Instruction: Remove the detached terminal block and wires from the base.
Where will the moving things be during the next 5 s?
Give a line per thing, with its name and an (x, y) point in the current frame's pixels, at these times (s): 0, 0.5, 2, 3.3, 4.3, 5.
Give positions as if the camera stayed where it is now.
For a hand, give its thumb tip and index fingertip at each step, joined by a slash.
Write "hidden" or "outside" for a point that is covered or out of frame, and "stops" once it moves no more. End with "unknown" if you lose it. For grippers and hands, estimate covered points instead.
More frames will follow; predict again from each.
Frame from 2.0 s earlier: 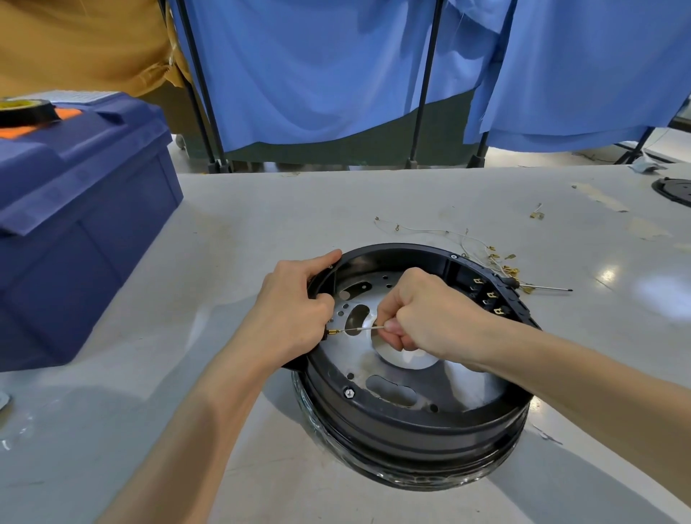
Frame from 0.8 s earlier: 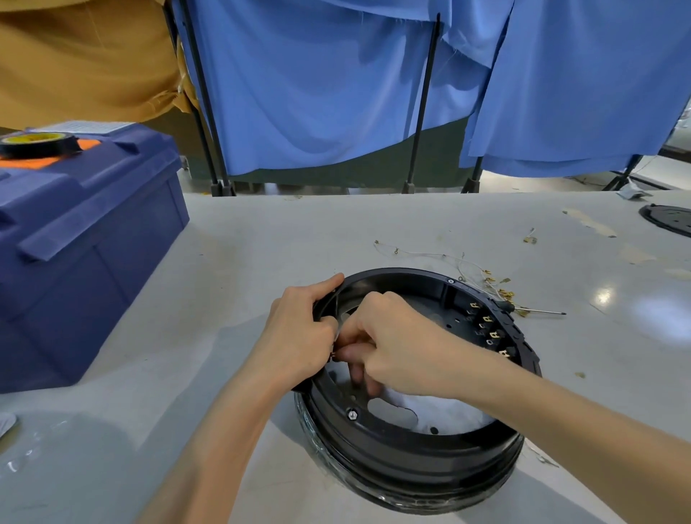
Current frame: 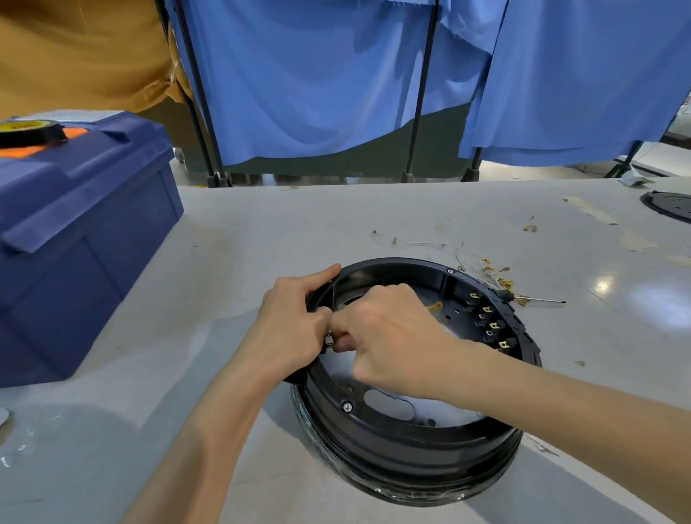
round black cooker base: (412, 380) (406, 379) (405, 377) (395, 378) (394, 372) (394, 372)
white wire with brass terminals: (330, 340) (357, 339) (418, 333) (424, 307) (429, 264) (443, 227)
left hand: (318, 318)/(338, 262) (339, 273)/(349, 254) (383, 333)/(397, 352) (413, 304)/(422, 322) (409, 268)/(401, 283) (396, 261)/(382, 211)
right hand: (352, 339)/(344, 345) (339, 357)/(343, 335) (474, 301)/(425, 294) (467, 281)/(438, 278) (458, 268)/(458, 258) (469, 234)/(465, 240)

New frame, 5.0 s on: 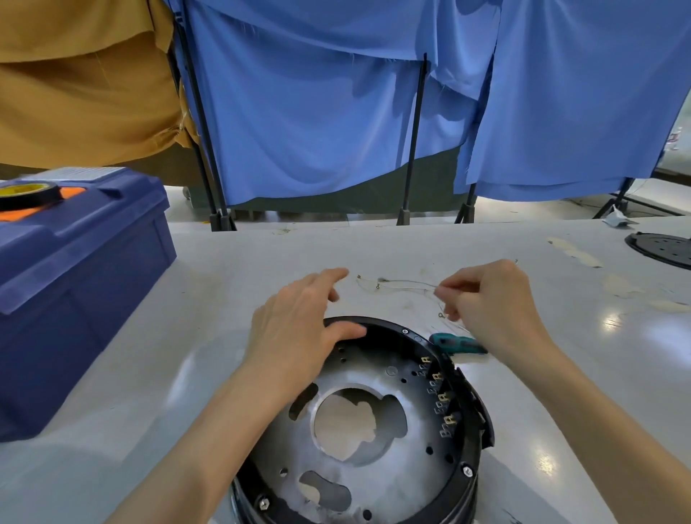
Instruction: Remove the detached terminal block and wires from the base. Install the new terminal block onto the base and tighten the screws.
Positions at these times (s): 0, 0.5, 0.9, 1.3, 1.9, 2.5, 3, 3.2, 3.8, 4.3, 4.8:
round black cooker base: (358, 434) (355, 434) (355, 437) (353, 454) (361, 453) (399, 467) stops
white wire with brass terminals: (412, 282) (413, 308) (418, 311) stops
left hand: (364, 318)/(351, 269) (322, 326)/(334, 309) (310, 330)/(332, 307) (397, 371)/(415, 314) (388, 336)/(394, 308) (337, 410)/(267, 405) (311, 399)/(307, 363) (304, 390)/(311, 380) (300, 380)/(313, 360) (300, 384)/(314, 384) (314, 372)/(318, 390)
right hand: (438, 289)/(433, 296) (430, 304)/(436, 318) (446, 298)/(439, 312) (454, 348)/(439, 361) (431, 388)/(437, 365) (343, 372)/(308, 320) (330, 356)/(307, 371) (327, 359)/(314, 367) (319, 356)/(307, 364) (322, 354)/(304, 365) (327, 353)/(311, 361)

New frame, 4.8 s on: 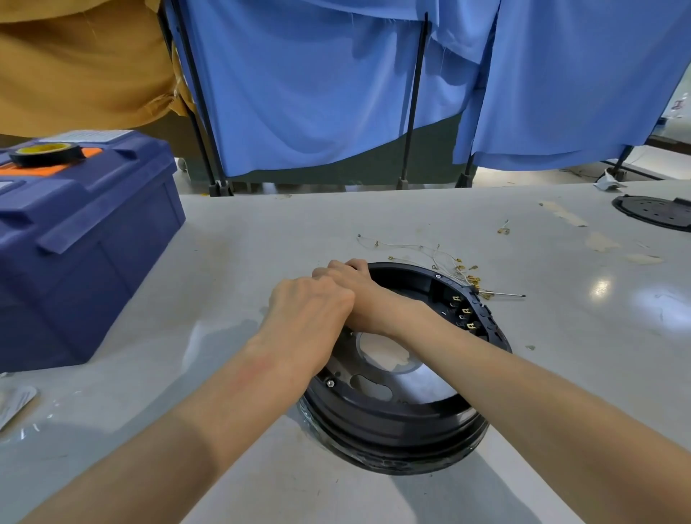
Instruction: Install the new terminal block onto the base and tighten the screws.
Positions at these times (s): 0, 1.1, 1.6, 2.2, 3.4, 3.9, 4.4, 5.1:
round black cooker base: (397, 367) (396, 369) (397, 367) (401, 356) (364, 381) stops
black power socket block: hidden hidden (292, 287) (305, 270) (318, 260) stops
red and black rocker switch: (456, 301) (456, 301) (456, 301) (456, 301) (456, 301) (415, 301) hidden hidden
left hand: (325, 301)/(330, 309) (328, 225)/(328, 227) (291, 237)/(320, 259) (320, 280)/(312, 259) (410, 307)/(418, 279) (408, 302)/(403, 283) stops
right hand: (334, 293)/(320, 299) (331, 296)/(314, 305) (320, 286)/(299, 272) (368, 261)/(349, 261) (419, 273)/(407, 294) (400, 314)/(417, 316) (403, 287)/(432, 307) (400, 288)/(427, 312)

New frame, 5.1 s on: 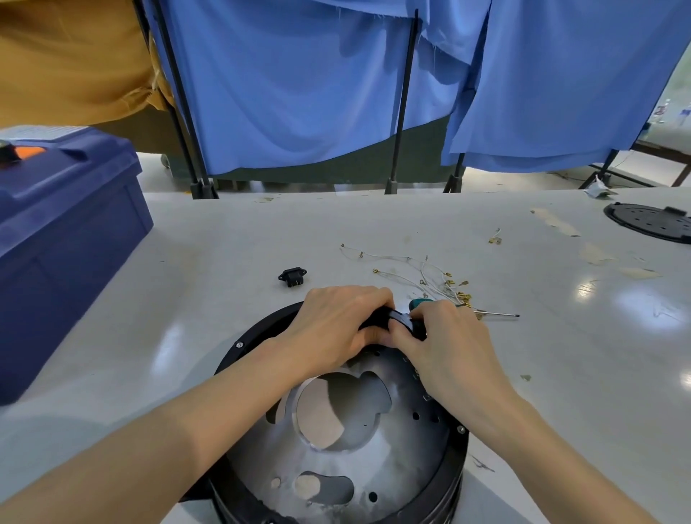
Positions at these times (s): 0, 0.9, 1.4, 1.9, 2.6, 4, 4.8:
round black cooker base: (337, 421) (331, 427) (329, 428) (325, 427) (306, 432) (308, 436) (315, 436)
red and black rocker switch: hidden (406, 344) (424, 342) (399, 308) hidden hidden hidden
red and black rocker switch: (412, 354) (412, 354) (412, 354) (412, 354) (412, 354) (402, 364) (411, 363)
left hand: (398, 329)/(388, 310) (406, 350)/(397, 328) (413, 357)/(401, 326) (396, 341)/(400, 325) (403, 371)/(412, 334) (408, 378)/(408, 341) (416, 377)/(413, 342)
right hand: (383, 314)/(412, 342) (431, 351)/(419, 340) (439, 350)/(423, 348) (398, 315)/(401, 313) (426, 366)/(410, 353) (423, 369)/(414, 367) (435, 372)/(424, 374)

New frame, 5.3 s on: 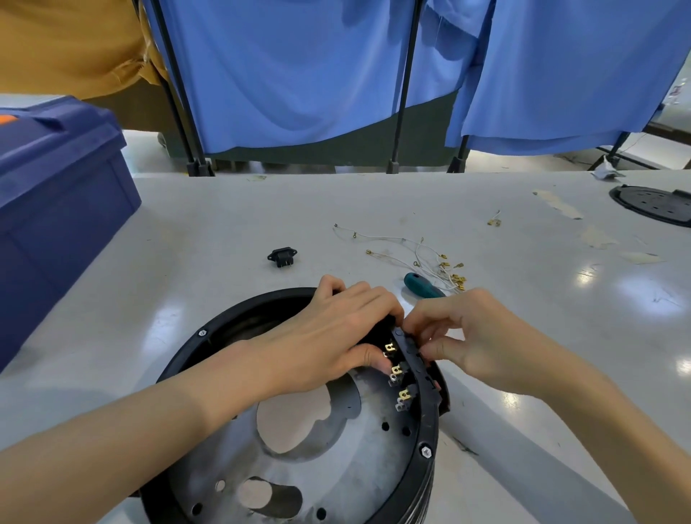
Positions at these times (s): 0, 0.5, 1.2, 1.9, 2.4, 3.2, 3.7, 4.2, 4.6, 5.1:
round black cooker base: (294, 419) (295, 412) (302, 411) (303, 410) (306, 411) (285, 411) (261, 418) (255, 417) (256, 414) (262, 412)
red and black rocker switch: (391, 349) (388, 339) hidden hidden hidden (383, 344) hidden hidden hidden (355, 325)
left hand: (402, 358)/(397, 324) (400, 350)/(396, 317) (386, 337)/(384, 293) (392, 343)/(377, 300) (398, 339)/(385, 303) (395, 352)/(380, 309) (441, 449)/(419, 287) (407, 426)/(384, 349) (410, 439)/(390, 352) (381, 391)/(411, 304)
right hand: (420, 351)/(404, 349) (422, 342)/(405, 338) (365, 325)/(412, 342) (371, 326)/(396, 344) (379, 323)/(392, 354) (409, 348)/(404, 346) (393, 358)/(389, 350) (395, 362)/(386, 350) (397, 368)/(391, 358) (393, 363)/(392, 352)

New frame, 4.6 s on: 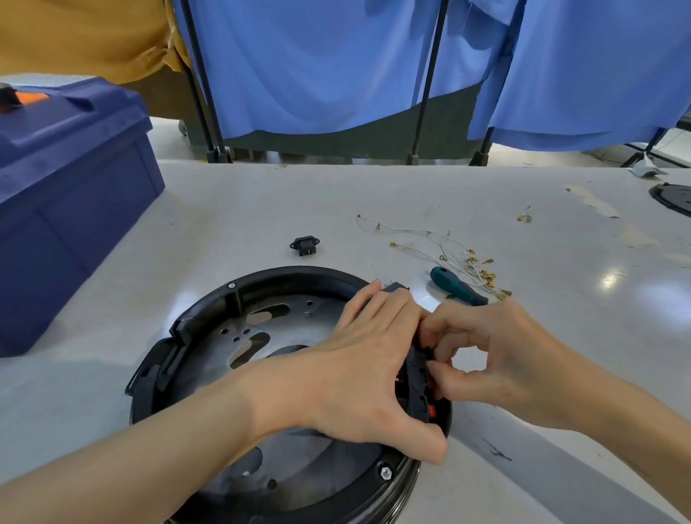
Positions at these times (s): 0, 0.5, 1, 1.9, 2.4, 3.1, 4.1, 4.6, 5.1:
round black cooker base: (283, 405) (289, 404) (293, 402) (335, 239) (330, 230) (331, 227) (323, 228) (324, 227) (332, 227)
teal-handled screwdriver: (469, 294) (469, 294) (469, 294) (469, 294) (469, 294) (452, 284) (458, 297) (398, 311) (415, 319)
left hand: (446, 441)/(422, 348) (415, 389)/(446, 299) (299, 273)/(304, 266) (298, 202)/(218, 97) (285, 285)/(190, 238) (326, 310)/(257, 285) (335, 310)/(257, 286) (338, 309)/(258, 283) (345, 309)/(262, 278)
right hand: (428, 366)/(423, 354) (425, 360)/(425, 349) (377, 333)/(409, 303) (412, 312)/(411, 300) (403, 309)/(402, 296) (449, 280)/(464, 288) (430, 275)/(416, 251) (413, 297)/(403, 278) (410, 294)/(397, 272)

